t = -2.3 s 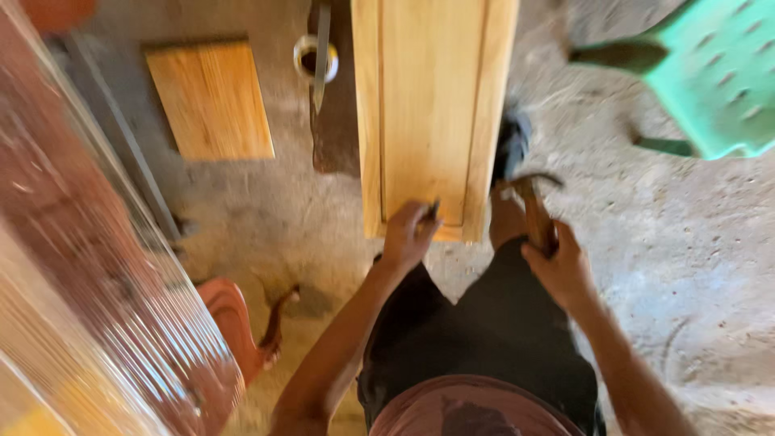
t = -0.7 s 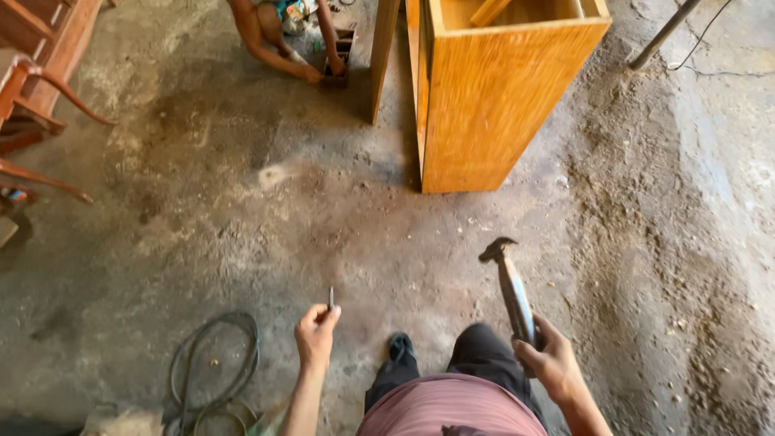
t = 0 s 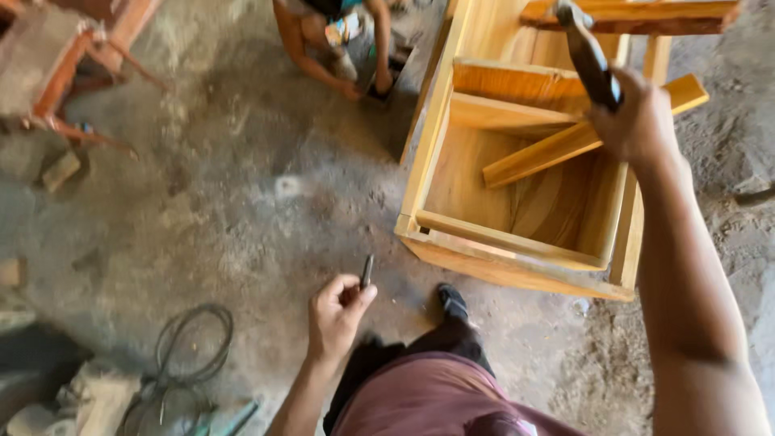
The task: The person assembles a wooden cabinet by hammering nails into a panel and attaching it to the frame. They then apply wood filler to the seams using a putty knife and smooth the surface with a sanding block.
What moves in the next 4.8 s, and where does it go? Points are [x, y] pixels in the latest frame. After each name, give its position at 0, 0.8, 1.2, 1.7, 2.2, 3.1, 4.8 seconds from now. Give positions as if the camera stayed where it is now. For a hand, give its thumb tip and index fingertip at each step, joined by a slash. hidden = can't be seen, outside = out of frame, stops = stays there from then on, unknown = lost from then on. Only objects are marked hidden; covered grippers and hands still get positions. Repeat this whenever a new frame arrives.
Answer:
claw hammer with wooden handle: [587, 55] [569, 40] hidden hidden hidden hidden hidden
thin metal nail punch: [366, 272] [516, 102] [531, 30] hidden hidden hidden hidden
left hand: [372, 290]/[363, 295] [496, 141]/[488, 135] [453, 228]/[446, 204] outside outside outside outside
right hand: [588, 112]/[605, 75] [523, 125]/[509, 116] [544, 37]/[546, 26] outside outside outside unknown

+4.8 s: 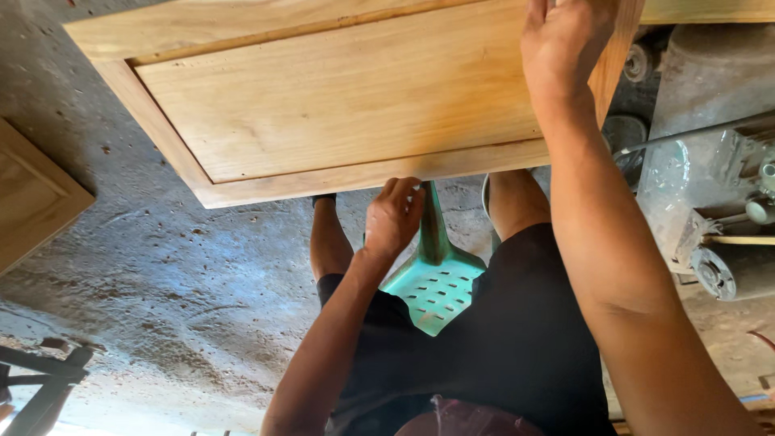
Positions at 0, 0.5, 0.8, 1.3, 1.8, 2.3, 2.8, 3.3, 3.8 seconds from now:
left hand: [421, 191]/[418, 183] [426, 146]/[423, 132] [450, 157]/[448, 142] [316, 300]/[308, 294] outside outside outside outside outside

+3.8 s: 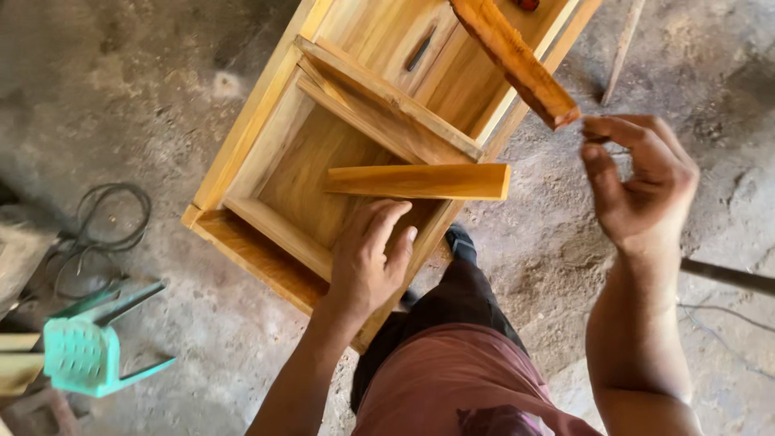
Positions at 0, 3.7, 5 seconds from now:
thin metal nail punch: [418, 55] outside hidden
left hand: [412, 227]/[405, 202] outside outside
right hand: [595, 136]/[593, 126] outside outside/[394, 429]

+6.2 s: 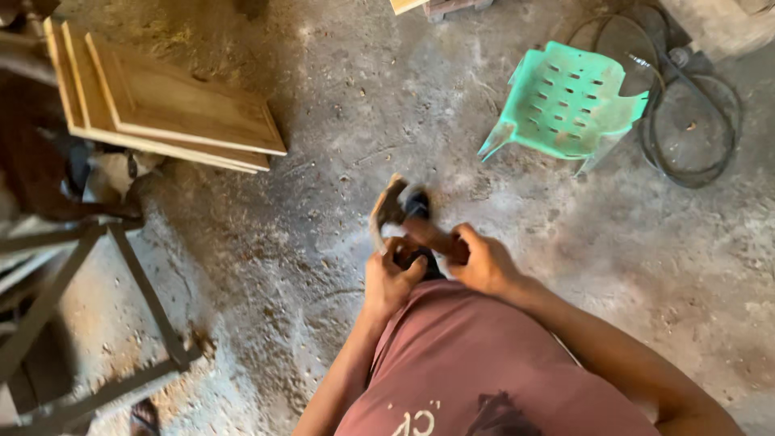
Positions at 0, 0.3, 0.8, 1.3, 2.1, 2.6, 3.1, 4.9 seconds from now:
claw hammer with wooden handle: [421, 230] [494, 78] outside outside outside outside outside outside
thin metal nail punch: hidden [392, 78] outside outside outside outside outside hidden
left hand: [420, 258]/[411, 250] [403, 74]/[399, 76] outside outside outside outside outside outside
right hand: [445, 263]/[454, 235] [485, 113]/[502, 104] outside outside outside outside outside outside

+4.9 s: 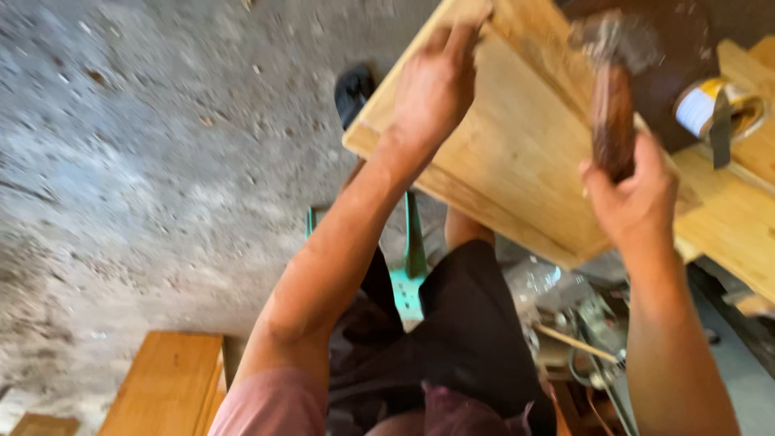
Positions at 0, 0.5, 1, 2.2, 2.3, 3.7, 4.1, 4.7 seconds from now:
claw hammer with wooden handle: [614, 109] [657, 69] [631, 66] [695, 71] [657, 75] [712, 111] [669, 113] [642, 125]
right hand: [586, 158]/[609, 134] [636, 121]/[663, 91] [620, 118]/[644, 65] [678, 121]/[745, 41] [660, 119]/[696, 53] [672, 178]/[748, 122] [662, 167]/[721, 117] [630, 159]/[653, 121]

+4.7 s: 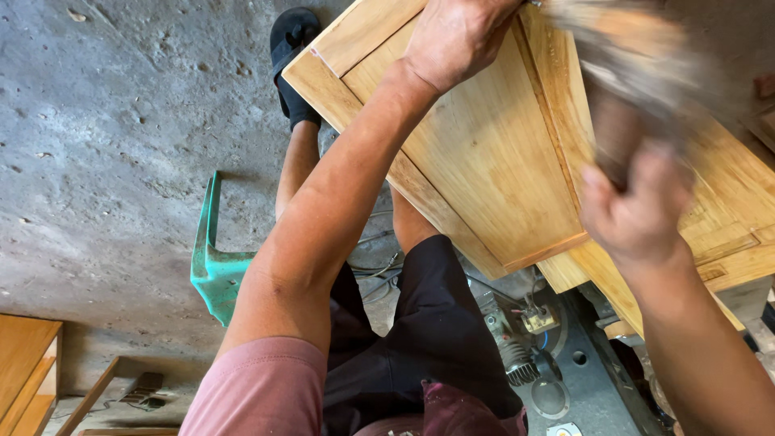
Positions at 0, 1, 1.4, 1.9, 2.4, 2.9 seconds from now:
claw hammer with wooden handle: [620, 121] [660, 168] [601, 166] [513, 173] [503, 186] [510, 191]
thin metal nail punch: [533, 4] [442, 10] [404, 13] [430, 32] [483, 0] [452, 64]
left hand: [510, 14]/outside [511, 16]/outside [423, 30]/[413, 11] [435, 84]/[451, 31] [472, 49]/outside [461, 78]/[467, 59]
right hand: [596, 162]/[638, 113] [595, 187]/[694, 146] [576, 214]/[636, 170] [502, 207]/[522, 172] [494, 215]/[514, 184] [499, 224]/[520, 189]

